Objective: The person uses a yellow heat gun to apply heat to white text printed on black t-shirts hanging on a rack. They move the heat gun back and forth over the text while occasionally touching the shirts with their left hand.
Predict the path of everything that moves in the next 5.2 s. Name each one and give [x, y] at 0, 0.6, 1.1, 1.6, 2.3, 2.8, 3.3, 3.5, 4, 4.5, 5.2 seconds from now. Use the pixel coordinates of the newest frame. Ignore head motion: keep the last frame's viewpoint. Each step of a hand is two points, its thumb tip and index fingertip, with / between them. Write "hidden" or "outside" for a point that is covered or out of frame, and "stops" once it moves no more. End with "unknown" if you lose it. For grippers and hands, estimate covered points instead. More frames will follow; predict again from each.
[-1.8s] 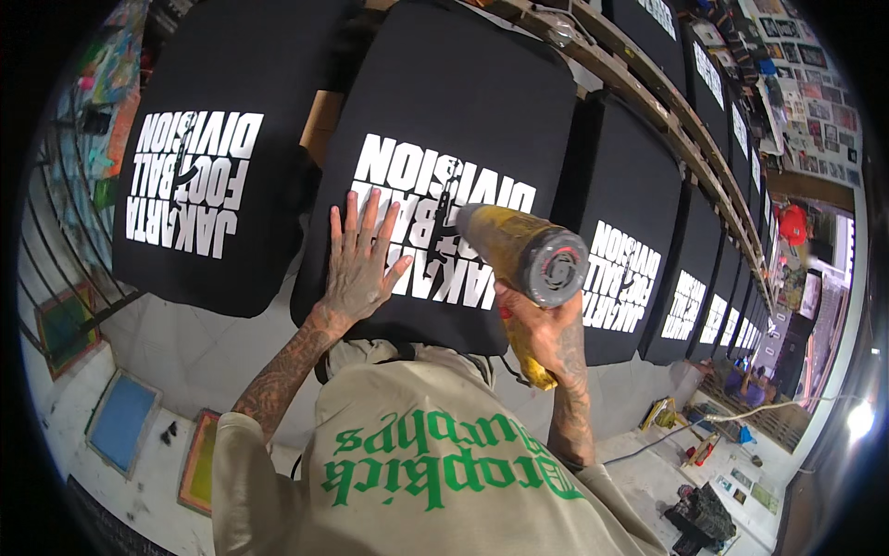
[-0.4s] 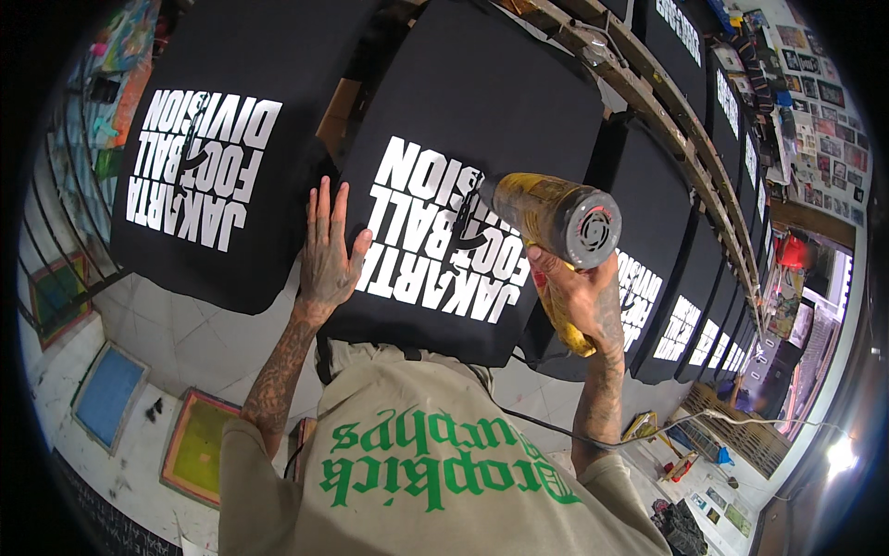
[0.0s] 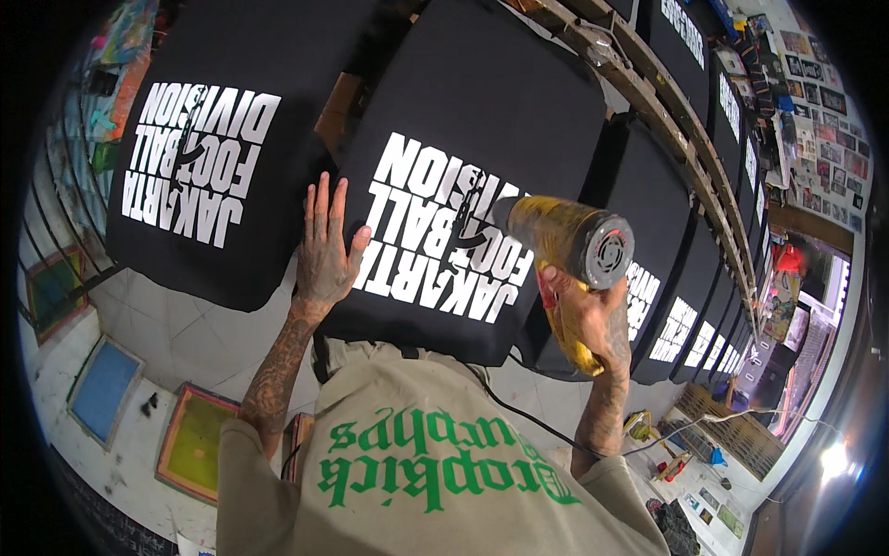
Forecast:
yellow heat gun: [564, 250] [583, 246] [577, 271] [585, 265] [593, 242] [593, 252] [591, 278] [589, 286] [599, 261] [595, 247] [596, 258]
right hand: [549, 274]/[554, 266] [568, 267]/[570, 261] [568, 290]/[574, 284] [578, 284]/[582, 277] [581, 254]/[588, 244] [584, 270]/[590, 258] [581, 293]/[588, 281] [584, 302]/[588, 287] [594, 276]/[598, 263] [586, 260]/[595, 245] [590, 272]/[603, 251]

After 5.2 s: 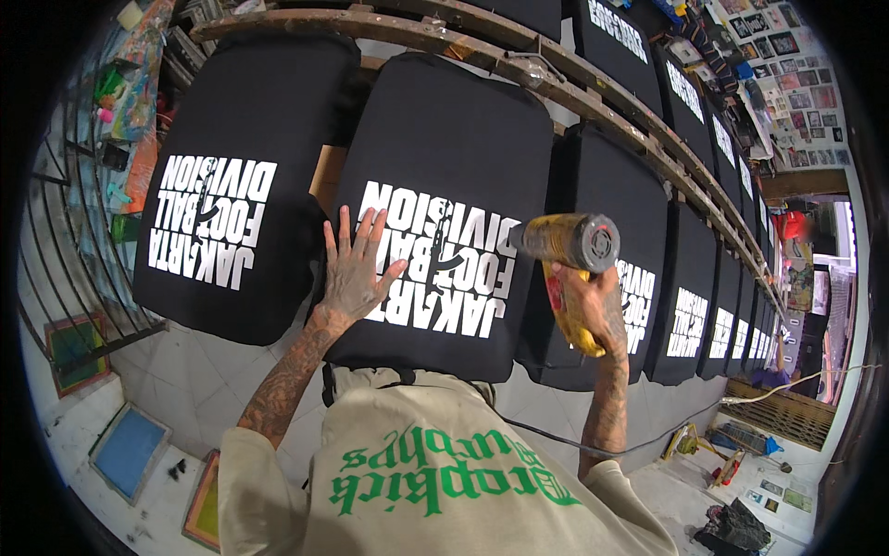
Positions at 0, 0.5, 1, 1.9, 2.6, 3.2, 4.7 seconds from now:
yellow heat gun: [563, 250] [536, 253] [532, 326] [678, 349] [674, 343] [678, 345] [680, 330]
black power cord: [553, 436] [553, 436] [685, 438] [576, 481] [633, 427] [649, 419] [657, 382]
left hand: [400, 264]/[380, 212] [658, 420]/[681, 374] [646, 434]/[634, 428] [528, 517]/[522, 526] [596, 465]/[589, 488] [613, 454]/[603, 479] [624, 367]/[612, 367]
right hand: [558, 263]/[570, 244] [549, 271]/[537, 260] [557, 335]/[534, 322] [681, 362]/[679, 352] [678, 354]/[675, 340] [680, 356]/[677, 344] [680, 347]/[679, 314]

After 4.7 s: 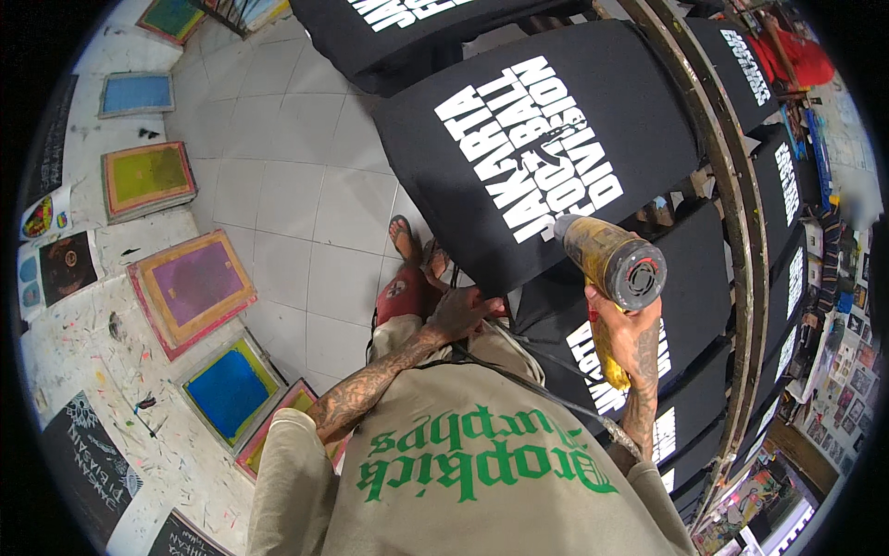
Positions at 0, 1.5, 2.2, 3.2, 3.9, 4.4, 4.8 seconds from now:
yellow heat gun: [608, 267] [582, 266] [598, 261] [606, 257] [569, 247] [565, 247] [590, 238]
black power cord: [525, 381] [512, 366] [504, 370] [504, 372] [500, 370] [494, 370] [545, 380]
left hand: [502, 301]/[492, 304] [518, 296]/[500, 305] [509, 293]/[500, 302] [506, 300]/[499, 308] [502, 300]/[499, 307] [504, 302]/[500, 306] [460, 207]/[451, 224]
right hand: [590, 290]/[624, 247] [567, 293]/[584, 260] [581, 290]/[594, 262] [590, 282]/[604, 255] [558, 269]/[567, 255] [552, 275]/[567, 253] [574, 264]/[590, 235]

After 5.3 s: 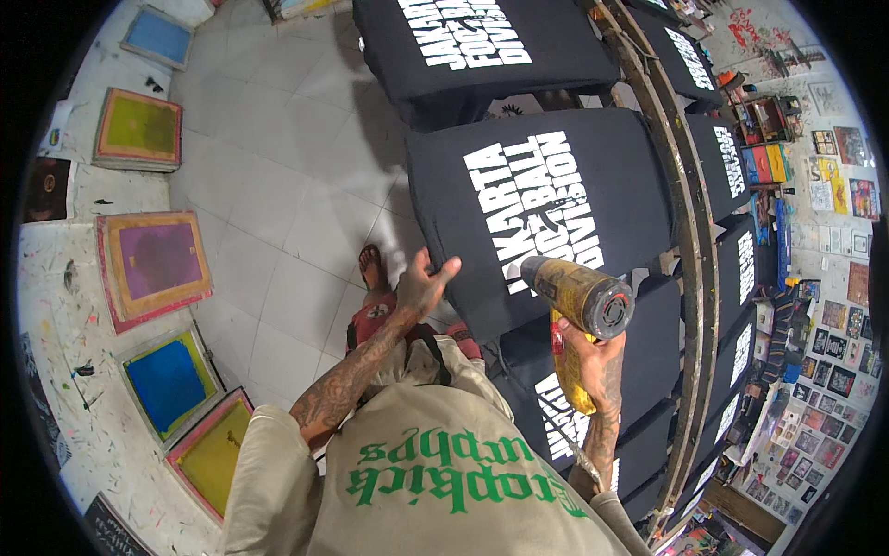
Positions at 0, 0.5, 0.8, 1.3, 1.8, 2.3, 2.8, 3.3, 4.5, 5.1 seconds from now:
yellow heat gun: [575, 302] [576, 294] [575, 292] [589, 296] [586, 287] [553, 287] [558, 288] [544, 291] [582, 281] [636, 257]
black power cord: [545, 417] [545, 417] [545, 417] [545, 417] [545, 417] hidden hidden hidden [519, 385] [521, 420]
left hand: [456, 260]/[439, 253] [457, 267]/[423, 242] [454, 258]/[418, 233] [465, 274]/[445, 221] [446, 299]/[458, 254] [434, 292]/[457, 270] [429, 276]/[451, 264] [435, 287]/[454, 275] [470, 350]/[480, 341] [496, 391]/[491, 388]
right hand: [563, 323]/[578, 299] [564, 314]/[580, 291] [562, 313]/[577, 289] [577, 311]/[591, 295] [572, 301]/[587, 285] [541, 303]/[555, 293] [530, 298]/[563, 284] [522, 309]/[568, 286] [566, 303]/[581, 289] [670, 319]/[636, 270]

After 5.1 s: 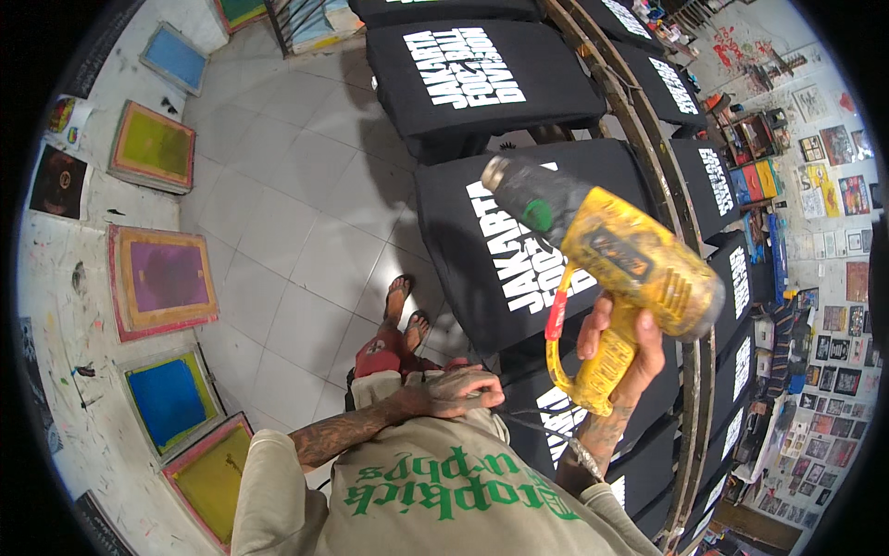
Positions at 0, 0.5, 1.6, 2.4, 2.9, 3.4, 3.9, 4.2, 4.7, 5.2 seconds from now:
yellow heat gun: [618, 257] [592, 271] [595, 277] [557, 273] [566, 271] [572, 274] [579, 276] [575, 279] [577, 274] [575, 264]
black power cord: [525, 421] [517, 429] [503, 420] [550, 418] stops
left hand: [499, 401]/[495, 401] [474, 403]/[448, 402] [451, 404]/[451, 390] [485, 299]/[468, 254] [473, 319]/[458, 272] [478, 332]/[465, 287] [485, 320]/[466, 274] [483, 327]/[466, 281] [468, 302]/[454, 262] [468, 297]/[455, 254]
right hand: [653, 305]/[620, 271] [582, 299]/[593, 277] [597, 287]/[598, 280] [553, 290]/[563, 269] [558, 287]/[568, 269] [562, 292]/[572, 272] [570, 291]/[579, 273] [567, 297]/[577, 275] [570, 292]/[579, 272] [566, 282]/[576, 260]

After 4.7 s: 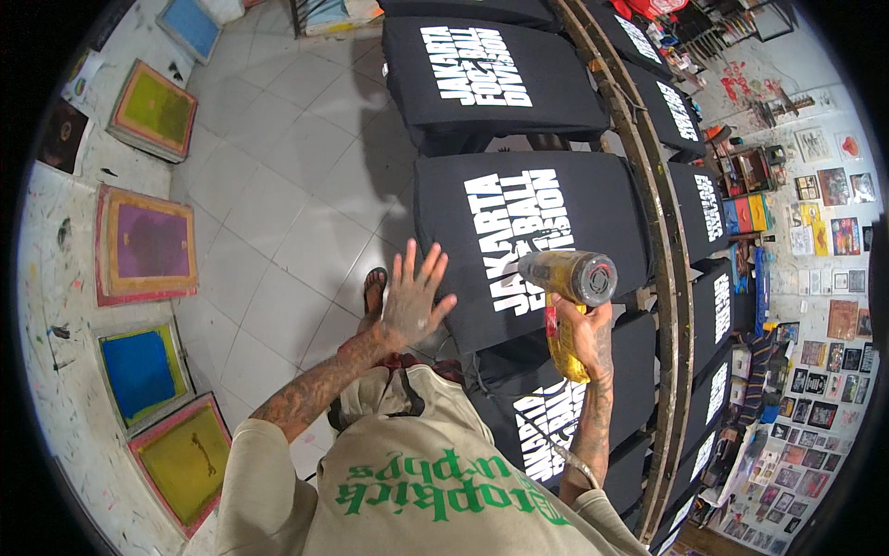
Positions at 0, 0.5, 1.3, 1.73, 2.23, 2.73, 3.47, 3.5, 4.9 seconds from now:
yellow heat gun: [565, 281] [564, 270] [556, 262] [543, 260] [539, 257] [537, 253] [554, 269] [553, 268] [536, 242]
left hand: [452, 299]/[442, 257] [453, 294]/[444, 250] [349, 311]/[346, 299] [300, 408]/[289, 408] [301, 416]/[307, 403] [307, 412]/[311, 401] [312, 409]/[312, 400] stops
right hand: [557, 298]/[567, 278] [554, 286]/[565, 266] [545, 278]/[559, 260] [528, 275]/[540, 265] [526, 275]/[536, 263] [528, 268]/[536, 260] [549, 282]/[558, 271] [549, 281]/[559, 269] [522, 257]/[531, 250]

